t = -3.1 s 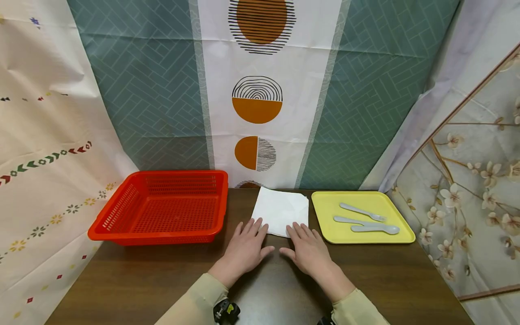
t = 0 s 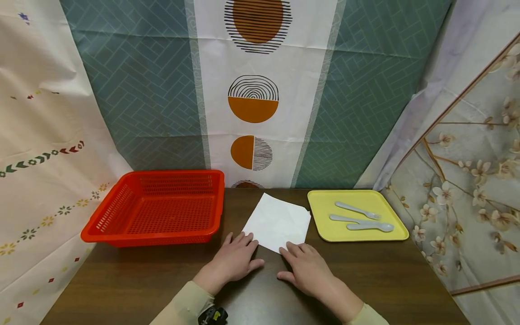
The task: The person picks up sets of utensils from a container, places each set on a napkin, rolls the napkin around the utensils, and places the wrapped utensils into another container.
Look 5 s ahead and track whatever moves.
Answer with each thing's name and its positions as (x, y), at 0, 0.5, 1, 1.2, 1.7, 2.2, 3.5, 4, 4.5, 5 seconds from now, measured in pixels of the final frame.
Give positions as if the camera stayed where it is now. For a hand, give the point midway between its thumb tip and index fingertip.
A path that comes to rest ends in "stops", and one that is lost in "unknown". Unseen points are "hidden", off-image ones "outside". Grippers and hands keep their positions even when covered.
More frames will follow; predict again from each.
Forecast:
white paper napkin: (277, 222) (278, 226) (278, 229) (278, 229) (278, 230) (277, 230) (272, 243) (270, 248) stops
left hand: (258, 253) (256, 257) (258, 250) (264, 242) (267, 246) (265, 248) (255, 258) (252, 262) (251, 264) (254, 260)
right hand: (277, 263) (275, 271) (278, 253) (284, 241) (286, 242) (285, 244) (278, 260) (276, 266) unknown

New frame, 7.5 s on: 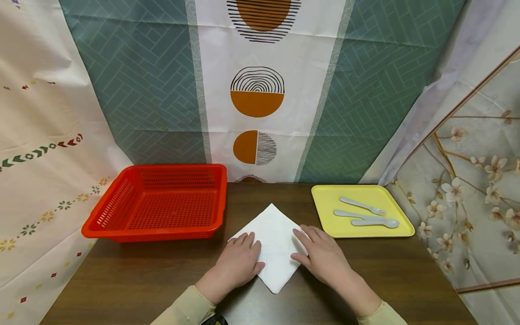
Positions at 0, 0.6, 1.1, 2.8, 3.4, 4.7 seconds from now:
right hand: (292, 244) (311, 230) (324, 224) (341, 218) stops

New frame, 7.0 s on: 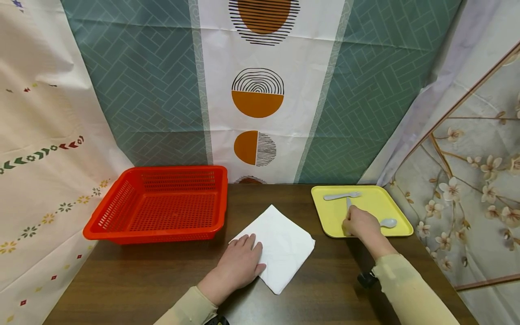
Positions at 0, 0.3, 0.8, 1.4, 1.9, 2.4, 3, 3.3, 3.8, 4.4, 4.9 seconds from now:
gray plastic knife: (348, 216) (350, 216) (348, 214) (348, 214) (337, 209) (324, 212) (308, 215) (301, 217) (290, 221) (278, 227) (276, 229)
right hand: (349, 223) (349, 224) (348, 220) (346, 221) (335, 218) (322, 221) (306, 225) (298, 228) (287, 230) (277, 236) (274, 237)

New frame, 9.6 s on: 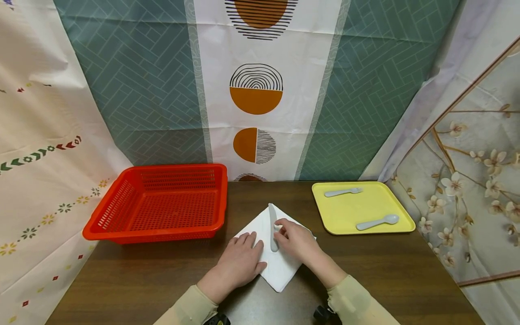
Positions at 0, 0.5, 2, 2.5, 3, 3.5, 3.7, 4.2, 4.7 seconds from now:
right hand: (273, 231) (278, 232) (294, 223) (303, 217) (312, 213) (317, 210) (319, 207) (323, 206) (325, 203)

